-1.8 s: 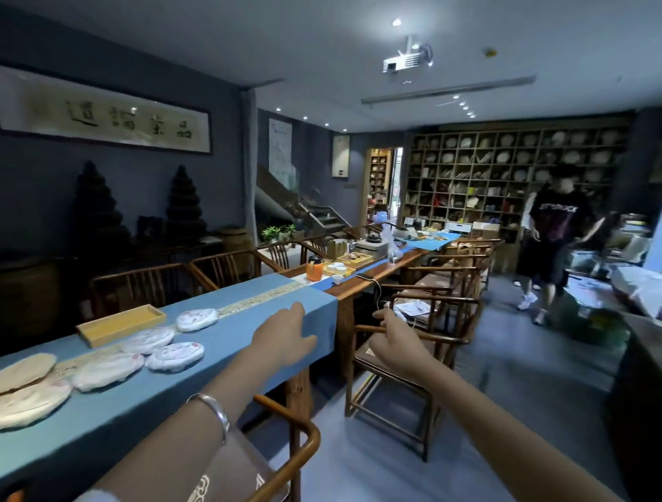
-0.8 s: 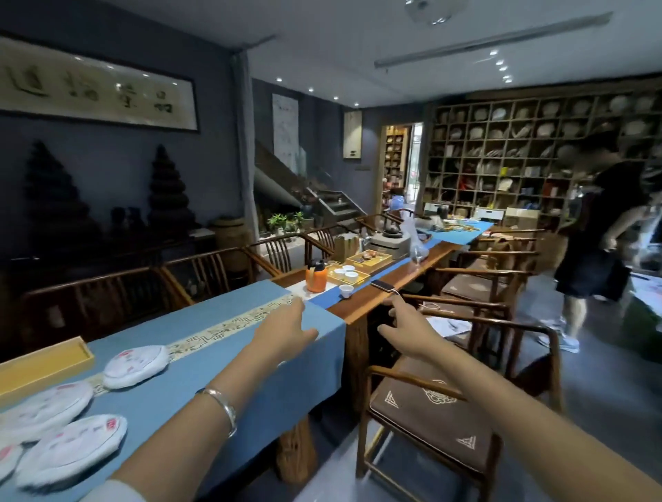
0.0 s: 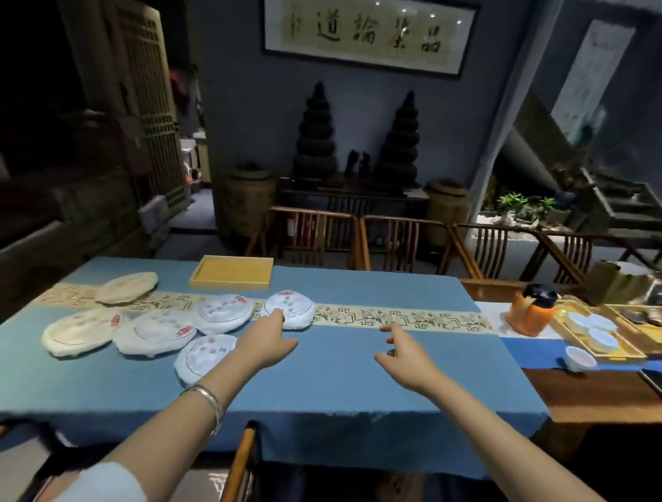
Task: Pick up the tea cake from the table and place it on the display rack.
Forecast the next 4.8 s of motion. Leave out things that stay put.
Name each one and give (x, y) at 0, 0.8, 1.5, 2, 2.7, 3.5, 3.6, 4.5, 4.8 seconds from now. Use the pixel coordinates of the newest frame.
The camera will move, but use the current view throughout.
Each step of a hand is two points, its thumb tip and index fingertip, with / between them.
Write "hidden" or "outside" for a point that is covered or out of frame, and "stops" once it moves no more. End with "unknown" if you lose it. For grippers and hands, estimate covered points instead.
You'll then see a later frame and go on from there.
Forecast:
white paper-wrapped tea cake: (289, 308) (289, 308) (289, 309) (292, 307) (291, 283) (306, 256) (309, 253) (310, 249) (297, 246)
left hand: (293, 339)/(281, 324) (261, 297)/(251, 293) (278, 303)/(259, 305) (283, 304)/(272, 305) (287, 277)/(274, 271) (296, 256)/(296, 257) (288, 241)/(290, 253) (300, 244)/(298, 238) (291, 243)/(269, 224)
right hand: (376, 353)/(380, 331) (322, 309)/(323, 299) (302, 305)/(313, 305) (301, 308)/(308, 300) (307, 280)/(307, 280) (314, 257)/(320, 252) (318, 256)/(323, 251) (319, 249)/(327, 241) (311, 245)/(315, 241)

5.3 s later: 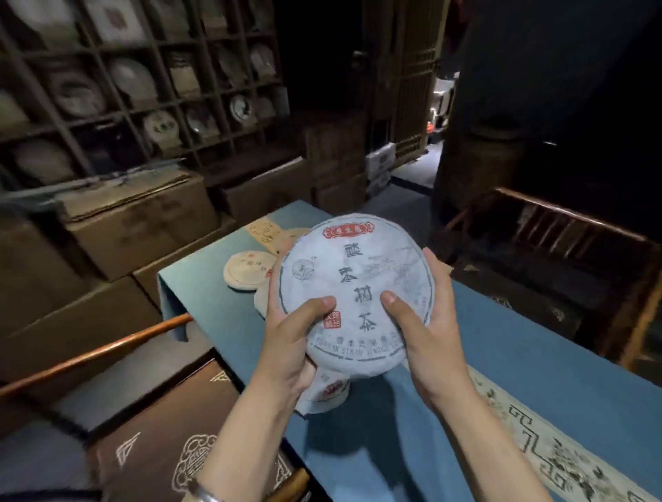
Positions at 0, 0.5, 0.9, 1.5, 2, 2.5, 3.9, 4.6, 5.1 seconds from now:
white paper-wrapped tea cake: (356, 294) outside hidden hidden hidden hidden outside outside outside
left hand: (337, 304)/(310, 250) outside unknown
right hand: (382, 294)/(418, 246) outside/(35, 289) unknown

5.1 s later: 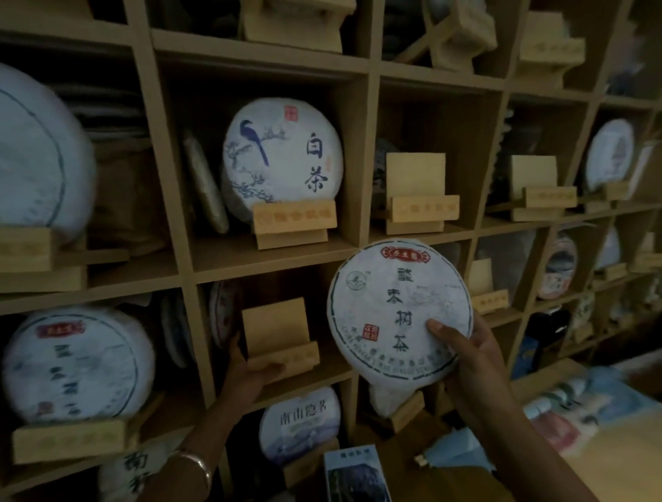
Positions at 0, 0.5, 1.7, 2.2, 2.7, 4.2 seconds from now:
white paper-wrapped tea cake: (400, 313) (421, 300) (411, 317) (370, 324) (307, 331) (270, 316)
wooden tea cake stand: (279, 340) (289, 345) (390, 396) (367, 398) (313, 398) (279, 360)
left hand: (285, 367)/(240, 333) (289, 373)/(268, 350) (396, 418)/(356, 353) (360, 407)/(336, 358) (307, 406)/(288, 363) (270, 356)/(244, 338)
right hand: (431, 324)/(436, 290) (445, 312)/(448, 280) (435, 314)/(439, 277) (389, 304)/(391, 300) (334, 307)/(340, 303) (289, 303)/(311, 283)

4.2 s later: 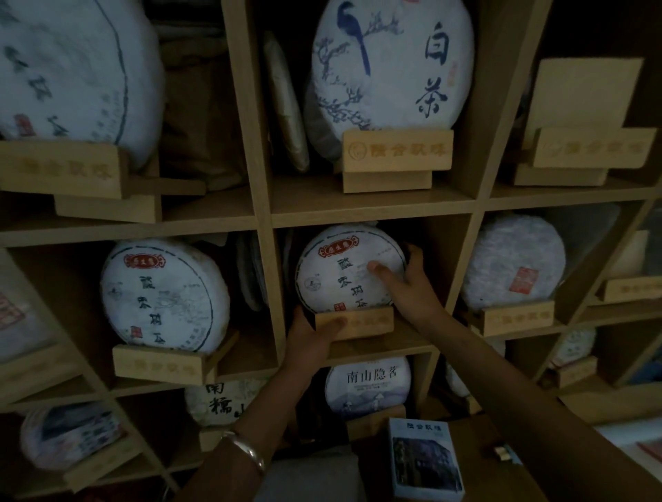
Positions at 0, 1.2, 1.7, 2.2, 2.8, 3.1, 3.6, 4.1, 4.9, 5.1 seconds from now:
left hand: (344, 317)/(317, 292) (455, 403)/(450, 391) unknown
right hand: (371, 261)/(396, 239) (548, 405)/(545, 379) unknown

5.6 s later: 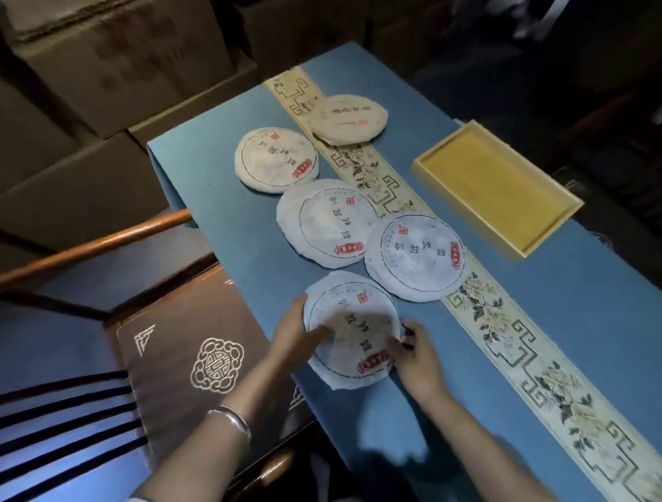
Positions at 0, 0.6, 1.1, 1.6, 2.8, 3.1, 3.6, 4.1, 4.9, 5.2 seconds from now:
white paper-wrapped tea cake: (352, 329) (353, 316) (273, 266) (233, 299) outside outside outside hidden hidden hidden
left hand: (330, 332)/(313, 296) (335, 311)/(320, 295) (210, 300)/(204, 262) (108, 414)/(134, 331) outside unknown
right hand: (388, 336)/(396, 328) (384, 289)/(396, 275) (329, 348)/(386, 290) (219, 362)/(267, 292) unknown

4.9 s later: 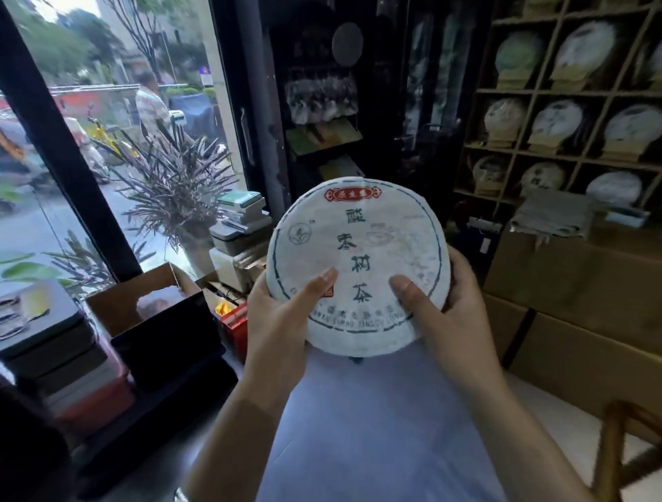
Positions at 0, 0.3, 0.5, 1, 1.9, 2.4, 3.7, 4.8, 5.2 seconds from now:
white paper-wrapped tea cake: (358, 266) (398, 204) (458, 157) (570, 108) outside outside outside outside outside
left hand: (331, 272)/(317, 250) (382, 211)/(371, 197) (443, 164)/(433, 154) (556, 107)/(535, 81) outside outside outside outside outside
right hand: (395, 282)/(424, 235) (427, 217)/(447, 189) (482, 165)/(504, 145) (583, 117)/(614, 100) outside outside outside outside outside

